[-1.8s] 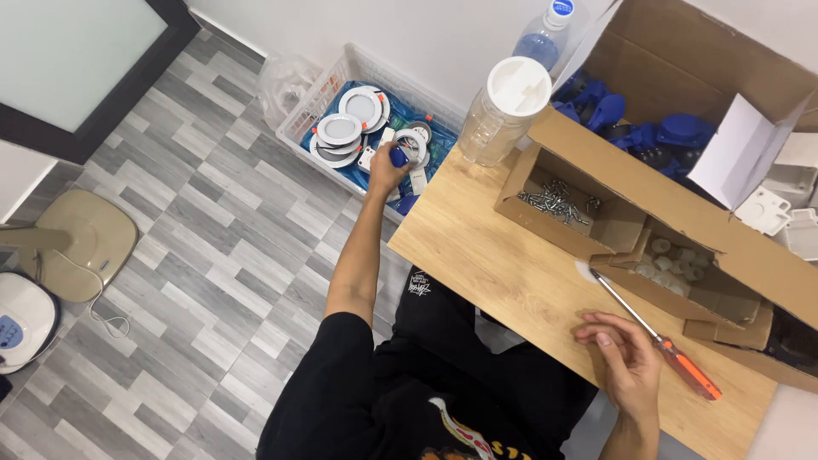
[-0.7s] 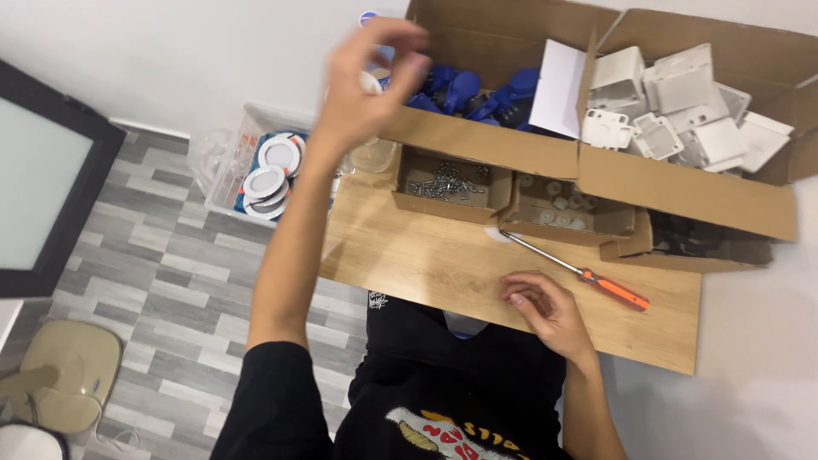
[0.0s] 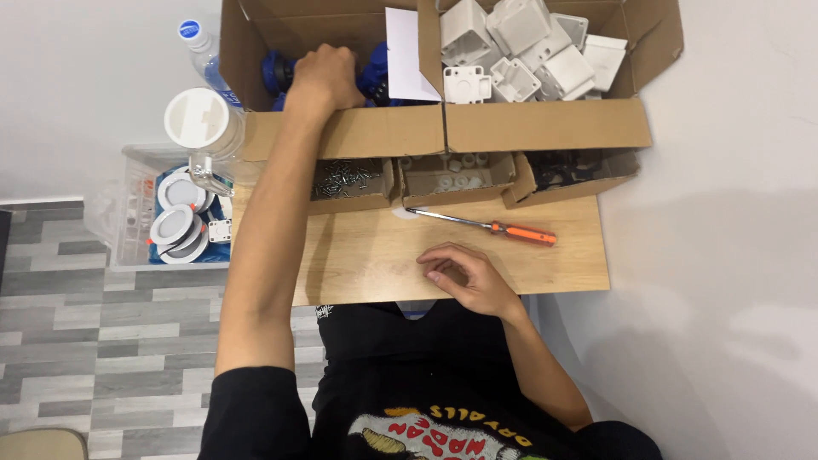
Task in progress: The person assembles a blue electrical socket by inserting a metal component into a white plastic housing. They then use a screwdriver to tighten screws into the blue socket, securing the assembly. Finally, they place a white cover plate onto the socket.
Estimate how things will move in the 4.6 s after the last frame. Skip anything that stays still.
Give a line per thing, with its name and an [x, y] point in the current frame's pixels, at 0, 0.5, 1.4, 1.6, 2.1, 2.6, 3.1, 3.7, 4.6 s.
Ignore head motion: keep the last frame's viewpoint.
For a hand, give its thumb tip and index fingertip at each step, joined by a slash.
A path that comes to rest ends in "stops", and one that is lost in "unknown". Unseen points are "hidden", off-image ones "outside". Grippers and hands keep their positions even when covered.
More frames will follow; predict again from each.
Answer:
blue socket with flip lid and black core: hidden [363, 109] [435, 257] stops
black rubber gasket: hidden hidden hidden hidden hidden [555, 217] [460, 257] [442, 252] [437, 251]
left hand: [354, 101]/[347, 80] [349, 125]/[356, 97] [429, 271]/[431, 273] [434, 273]/[436, 273] [424, 272]/[434, 278] [421, 274]/[430, 278] [438, 269]/[441, 255] [427, 261]/[434, 261] [423, 262]/[430, 260]
right hand: [430, 274]/[421, 261] [449, 274]/[441, 264] [564, 157]/[587, 189] [556, 148]/[572, 158] [566, 166]/[561, 156] [590, 214]/[579, 226] [466, 259]/[467, 256] [454, 258]/[452, 256] [450, 259]/[448, 256]

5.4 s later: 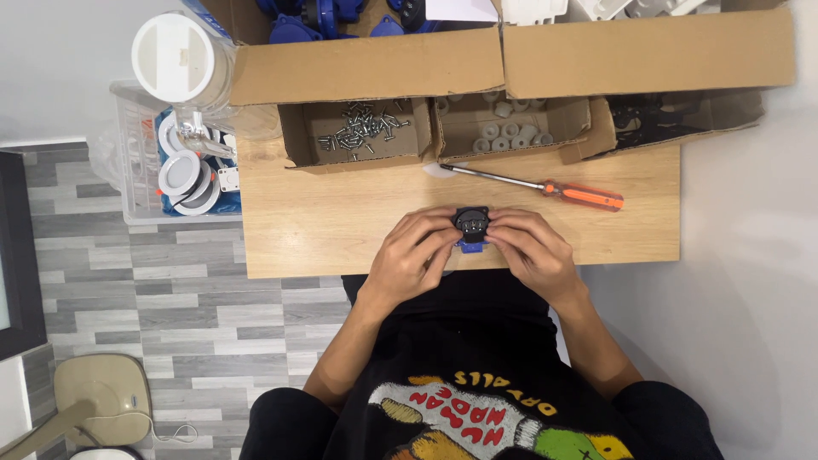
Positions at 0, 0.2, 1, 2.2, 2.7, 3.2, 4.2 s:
blue socket with flip lid and black core: [472, 229] [473, 228] [471, 229] [474, 234] [464, 232] [442, 226] [405, 243]
black rubber gasket: [472, 225] [473, 224] [471, 229] [475, 235] [465, 234] [442, 227] [408, 243]
white plastic housing: hidden hidden hidden hidden outside [597, 141] [466, 238]
left hand: [458, 237]/[463, 237] [459, 238]/[464, 236] [452, 244]/[459, 244] [478, 262]/[471, 212] [473, 261]/[458, 211] [453, 252]/[420, 205] [402, 264]/[396, 210]
right hand: [486, 231]/[485, 228] [485, 231]/[484, 228] [490, 242]/[486, 242] outside outside [574, 186]/[614, 95] [466, 258]/[476, 210]

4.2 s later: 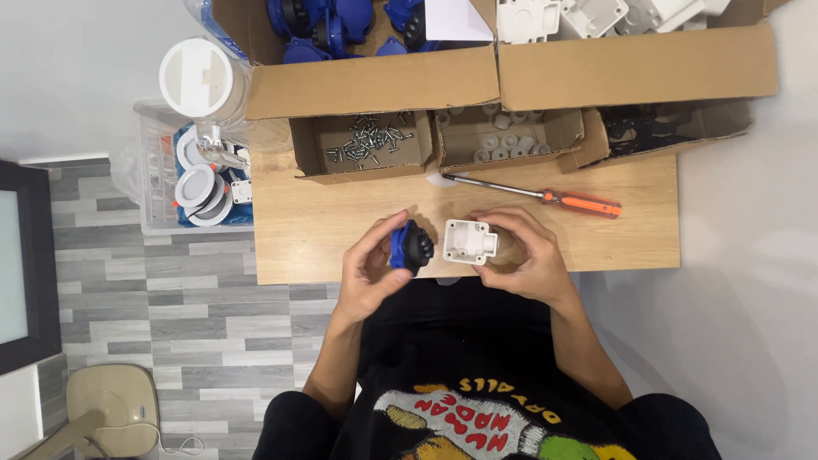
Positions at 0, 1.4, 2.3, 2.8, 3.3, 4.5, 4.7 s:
blue socket with flip lid and black core: [410, 248] [467, 241] stops
left hand: [407, 268]/[402, 216] [474, 264]/[466, 227] [476, 254]/[478, 225] [475, 252]/[481, 224] [484, 255]/[483, 227] [477, 263]/[465, 214] [479, 265]/[461, 216]
right hand: [470, 263]/[478, 216] [470, 263]/[473, 214] [472, 272]/[472, 212] [470, 159]/[467, 131] [442, 118]/[477, 127] [517, 240]/[525, 216] [504, 247]/[512, 224]

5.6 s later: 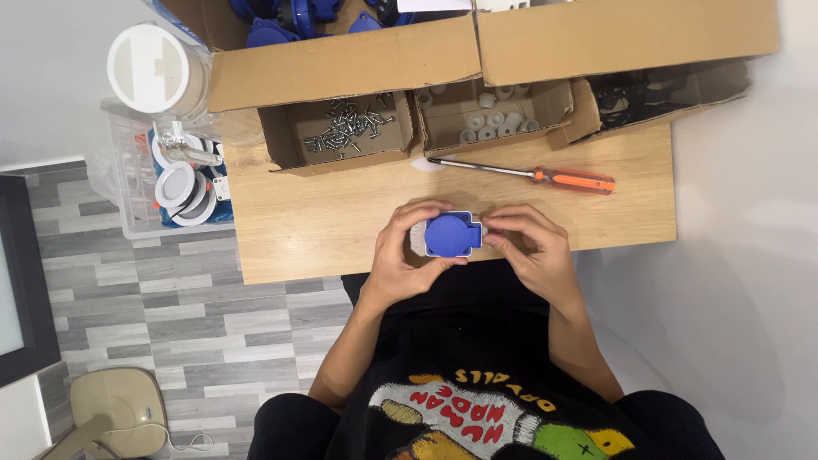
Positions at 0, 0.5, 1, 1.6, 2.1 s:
blue socket with flip lid and black core: [451, 235] [452, 242] [474, 235] [475, 241] [488, 261]
white plastic housing: [450, 236] [453, 241] [474, 232] [477, 237] [479, 226]
left hand: [471, 255]/[442, 209] [473, 260]/[443, 218] [495, 260]/[466, 217] [498, 268]/[469, 224] [486, 261]/[490, 270]
right hand: [482, 235]/[482, 220] [490, 224]/[489, 217] [512, 206]/[502, 229] [516, 223]/[509, 230] [511, 201]/[509, 251]

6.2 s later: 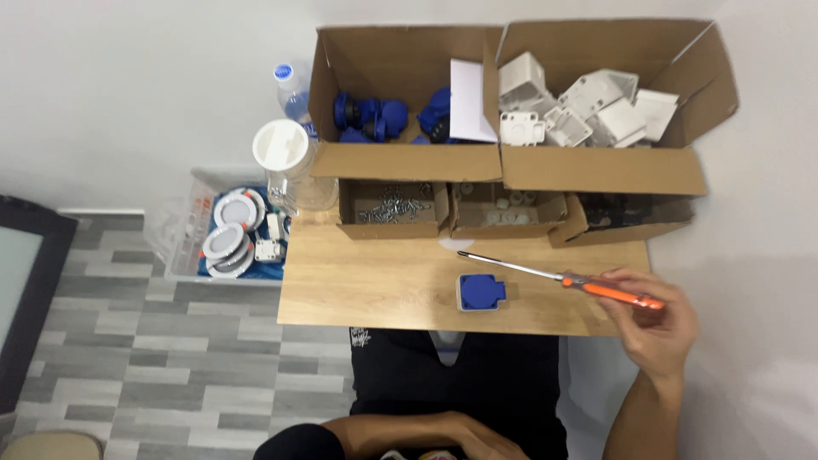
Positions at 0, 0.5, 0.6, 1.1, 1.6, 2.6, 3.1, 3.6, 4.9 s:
orange-handled screwdriver: [562, 279] [497, 214] [478, 203] [451, 197] [506, 219] [566, 331] [566, 321] [562, 316] [605, 293]
small metal screw: hidden hidden hidden hidden [423, 183] [438, 307] [437, 304] [436, 304] [511, 308]
left hand: outside outside outside outside outside [448, 311]/[446, 298] [437, 302]/[439, 297] [438, 307]/[434, 303] [482, 326]/[498, 295]
right hand: [600, 300]/[625, 288] [532, 231]/[539, 218] [507, 219]/[515, 201] [467, 213]/[474, 190] [540, 242]/[560, 222] [632, 346]/[663, 336] [638, 332]/[660, 319] [631, 323]/[651, 310] [657, 294]/[710, 255]

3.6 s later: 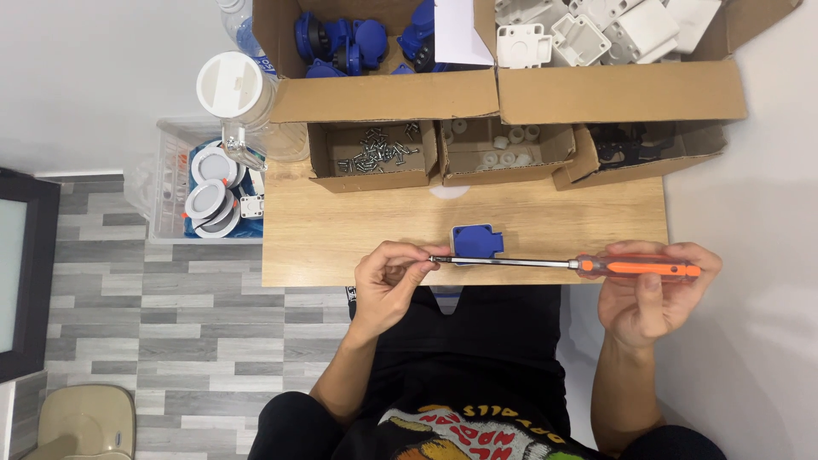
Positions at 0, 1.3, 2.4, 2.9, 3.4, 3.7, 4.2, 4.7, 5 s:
blue socket with flip lid and black core: [477, 241] [484, 255] stops
white plastic housing: [473, 243] [481, 259] stops
orange-handled screwdriver: [570, 264] [626, 244] [573, 231] [579, 246] [576, 244] [576, 242] [574, 240] [573, 240] [575, 250]
small metal screw: [429, 259] [512, 264] hidden hidden hidden hidden hidden hidden hidden
left hand: [431, 263]/[426, 259] [481, 279]/[498, 246] [491, 283]/[497, 246] stops
right hand: [649, 271]/[672, 255] [693, 243]/[773, 192] [545, 233]/[614, 166] [607, 253]/[623, 200] [534, 237]/[608, 187] [590, 238]/[602, 207] [554, 243]/[614, 196] [573, 237]/[599, 197] [605, 261]/[609, 215]

